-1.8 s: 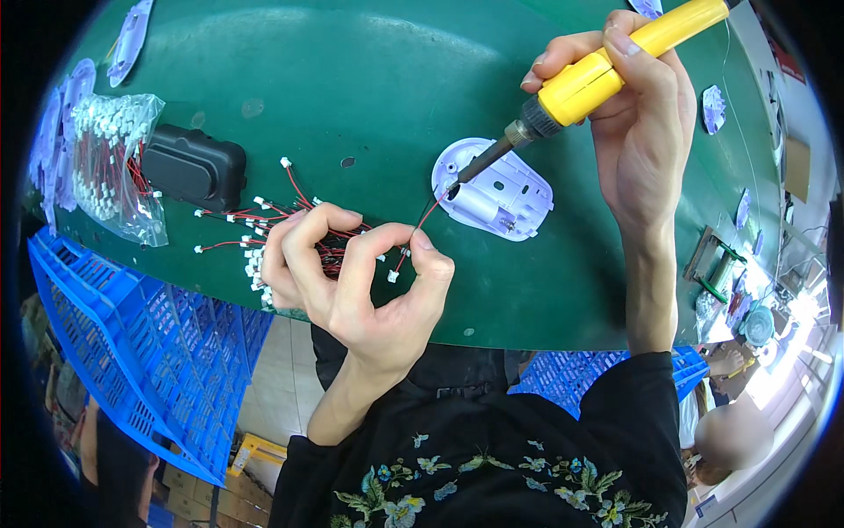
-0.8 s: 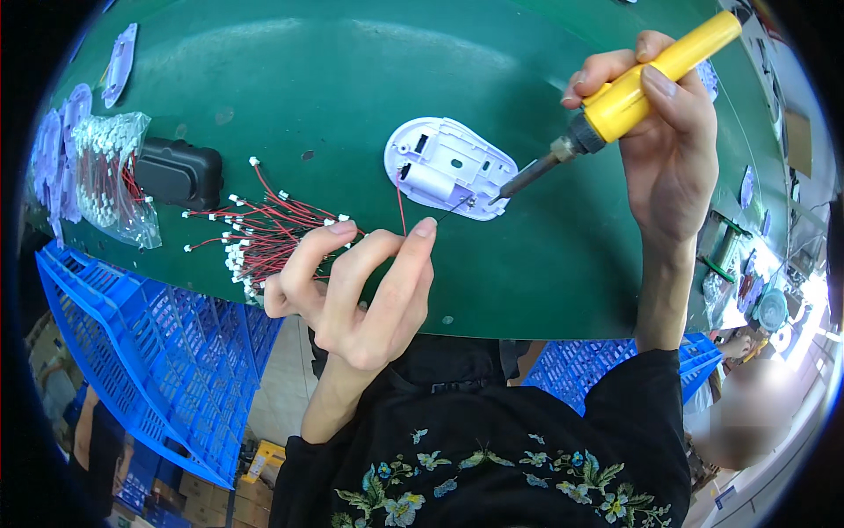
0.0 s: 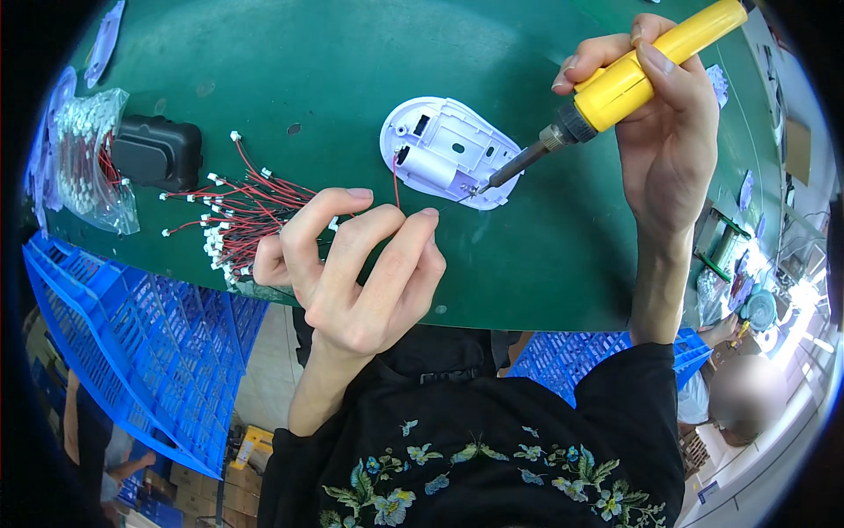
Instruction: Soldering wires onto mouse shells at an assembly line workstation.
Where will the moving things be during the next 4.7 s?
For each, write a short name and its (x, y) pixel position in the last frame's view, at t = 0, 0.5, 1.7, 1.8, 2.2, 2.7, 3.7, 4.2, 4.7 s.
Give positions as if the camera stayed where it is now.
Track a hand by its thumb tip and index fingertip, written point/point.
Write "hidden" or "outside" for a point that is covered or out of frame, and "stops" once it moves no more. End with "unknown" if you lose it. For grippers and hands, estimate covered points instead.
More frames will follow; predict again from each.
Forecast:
yellow soldering iron: (612, 92) (608, 94) (605, 99) (605, 100) (631, 89) (652, 87) hidden hidden hidden
white mouse shell: hidden hidden hidden hidden hidden hidden hidden outside (543, 219)
left hand: (403, 232)/(422, 215) (404, 233)/(425, 218) (408, 230)/(427, 218) (408, 231)/(427, 219) (409, 229)/(426, 215) (406, 235)/(421, 216) (53, 283)/(44, 274) outside (441, 202)/(483, 165)
right hand: (662, 58)/(626, 41) (655, 54)/(620, 37) (641, 50)/(629, 37) (639, 55)/(625, 37) (672, 43)/(655, 33) (696, 46)/(676, 35) unknown

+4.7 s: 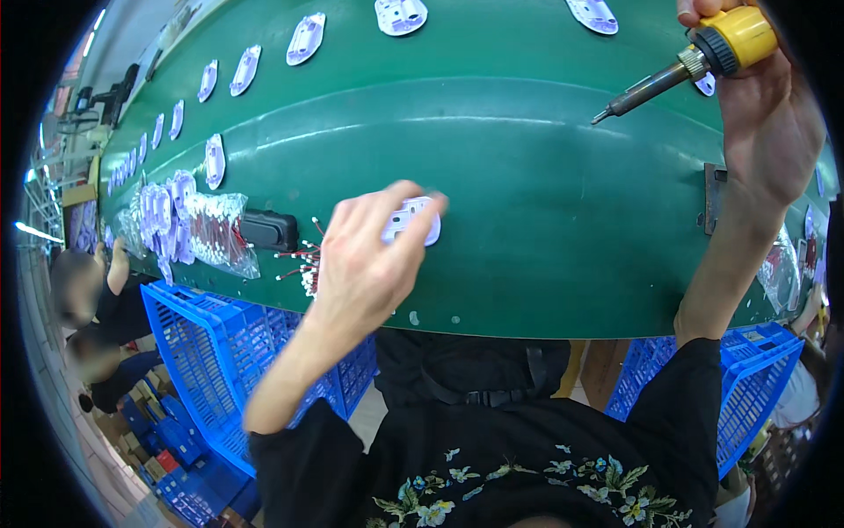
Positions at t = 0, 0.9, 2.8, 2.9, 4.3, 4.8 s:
yellow soldering iron: (736, 40) (594, 56) (459, 161) (457, 161) (465, 151) (471, 146)
white mouse shell: (410, 220) (452, 240) stops
left hand: (421, 238)/(429, 209) (377, 272)/(382, 257) (423, 268)/(413, 261) stops

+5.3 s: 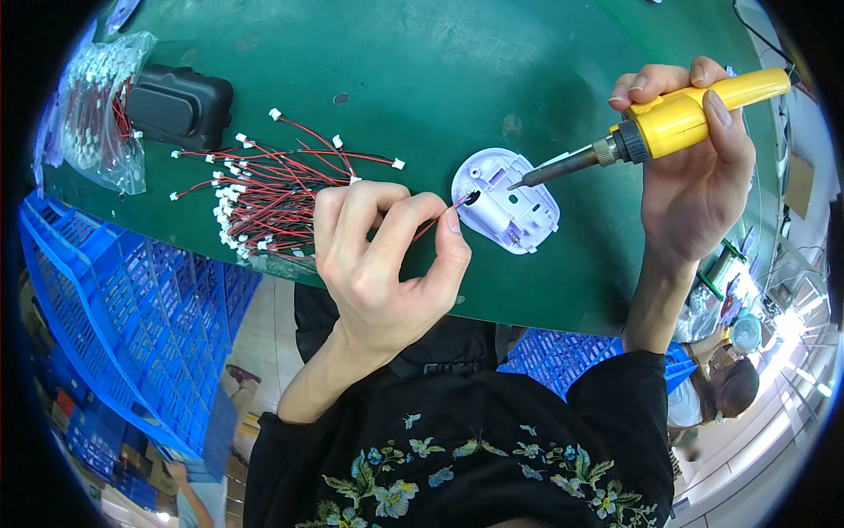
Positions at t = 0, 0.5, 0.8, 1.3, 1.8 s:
yellow soldering iron: (669, 123) (683, 134) (699, 154) (658, 169) (638, 164)
red and black wire with white plug: (437, 220) (448, 207) (457, 201) (447, 220) (448, 216)
left hand: (440, 213)/(434, 210) (425, 221)/(436, 202) (427, 217)/(440, 204) (468, 264)/(488, 242) (465, 256)/(486, 243)
right hand: (727, 113)/(694, 81) (737, 129)/(702, 88) (750, 150)/(720, 105) (706, 142)/(679, 110) (678, 127)/(664, 98)

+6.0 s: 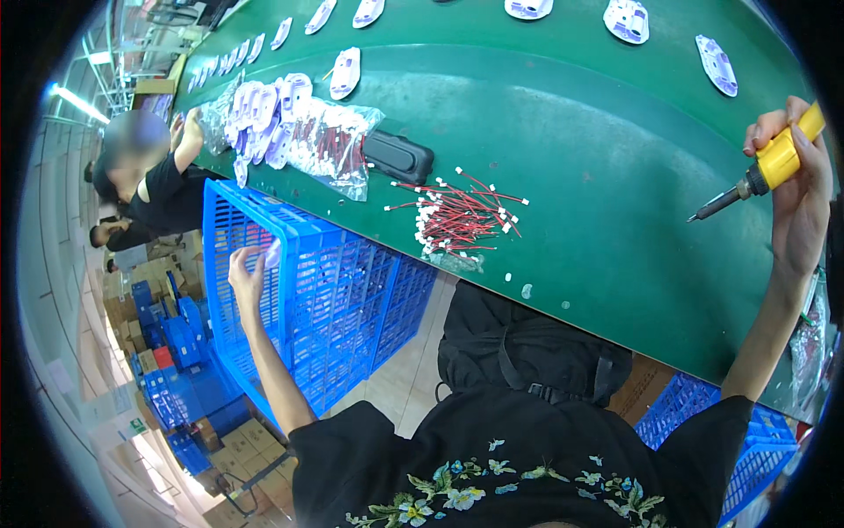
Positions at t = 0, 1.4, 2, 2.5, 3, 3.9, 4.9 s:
yellow soldering iron: (778, 160) hidden hidden hidden hidden (651, 152) (632, 155)
white mouse shell: (626, 20) (626, 20) (647, 38) (673, 76) (677, 72) (594, 219) (594, 219)
red and black wire with white plug: hidden hidden hidden (647, 96) (622, 144) (561, 236) (571, 244)
left hand: (262, 255)/(256, 248) (379, 205)/(376, 205) (666, 33)/(646, 17) (626, 88)/(636, 81) (652, 79)/(664, 68) (554, 241)/(551, 244) (563, 249)/(556, 254)

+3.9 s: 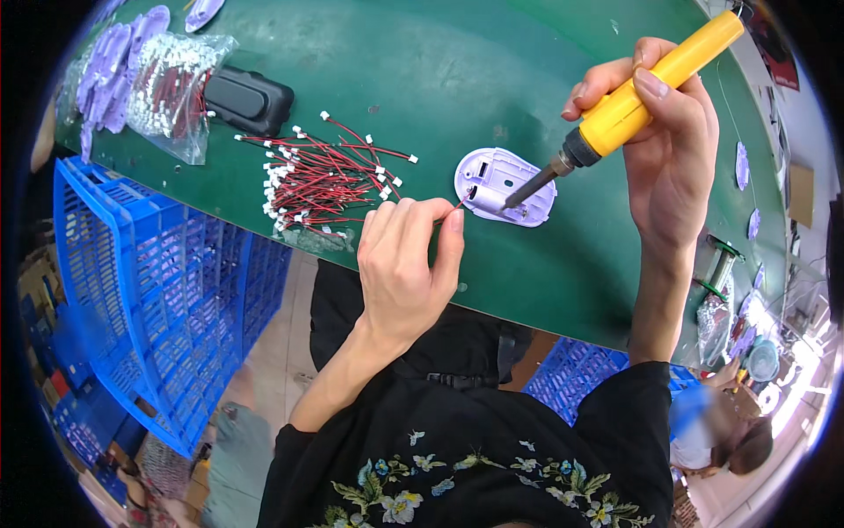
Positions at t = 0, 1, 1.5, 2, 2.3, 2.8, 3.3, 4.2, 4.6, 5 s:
yellow soldering iron: (615, 119) (571, 116) (568, 118) (574, 118) (578, 118) (566, 121) (571, 123) (665, 127) (706, 156) (712, 168)
red and black wire with white plug: (459, 206) (469, 215) (469, 214) (468, 215) (468, 215) (465, 215) (466, 214) (461, 215) (451, 210) (434, 195)
left hand: (448, 212)/(445, 216) (458, 220)/(449, 227) (458, 223)/(450, 227) (458, 222)/(450, 227) (456, 223)/(451, 226) (458, 223)/(450, 225) (458, 224)/(451, 225) (462, 223)/(451, 223) (443, 234)/(455, 219) (429, 222)/(441, 210)
right hand: (652, 81)/(629, 62) (588, 76)/(580, 64) (586, 77)/(574, 72) unknown

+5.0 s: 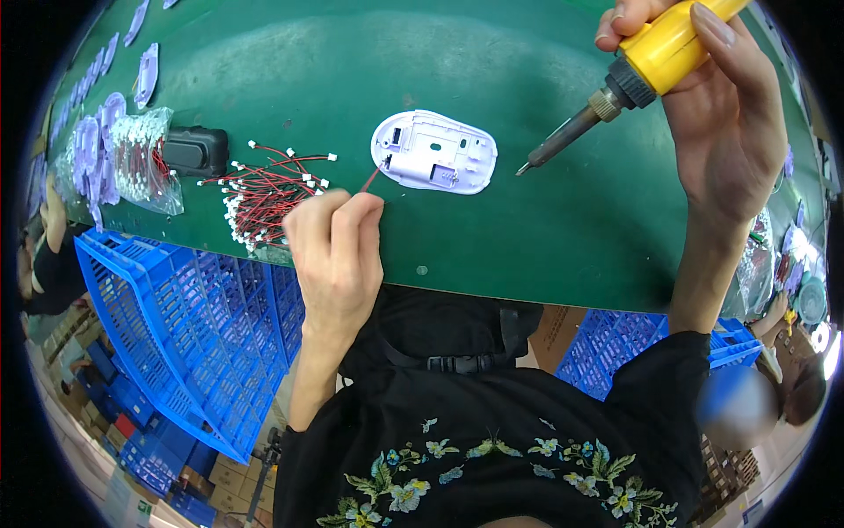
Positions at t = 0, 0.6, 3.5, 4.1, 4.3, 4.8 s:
yellow soldering iron: (666, 48) (566, 70) (605, 53) (645, 38) (659, 41) (591, 49)
white mouse shell: (434, 152) (439, 154) (439, 154) (434, 157) (339, 152) hidden
red and black wire with white plug: (369, 182) (405, 192) (406, 195) hidden hidden hidden
left hand: (375, 209)/(375, 197) (443, 212)/(443, 196) (442, 214)/(445, 199) (417, 200)/(424, 168) (308, 202)/(300, 175) (140, 299)/(137, 301)
right hand: (703, 21)/outside (593, 25)/(569, 13) (635, 18)/(605, 5) (668, 3)/outside (666, 9)/outside (543, 34)/(569, 1)

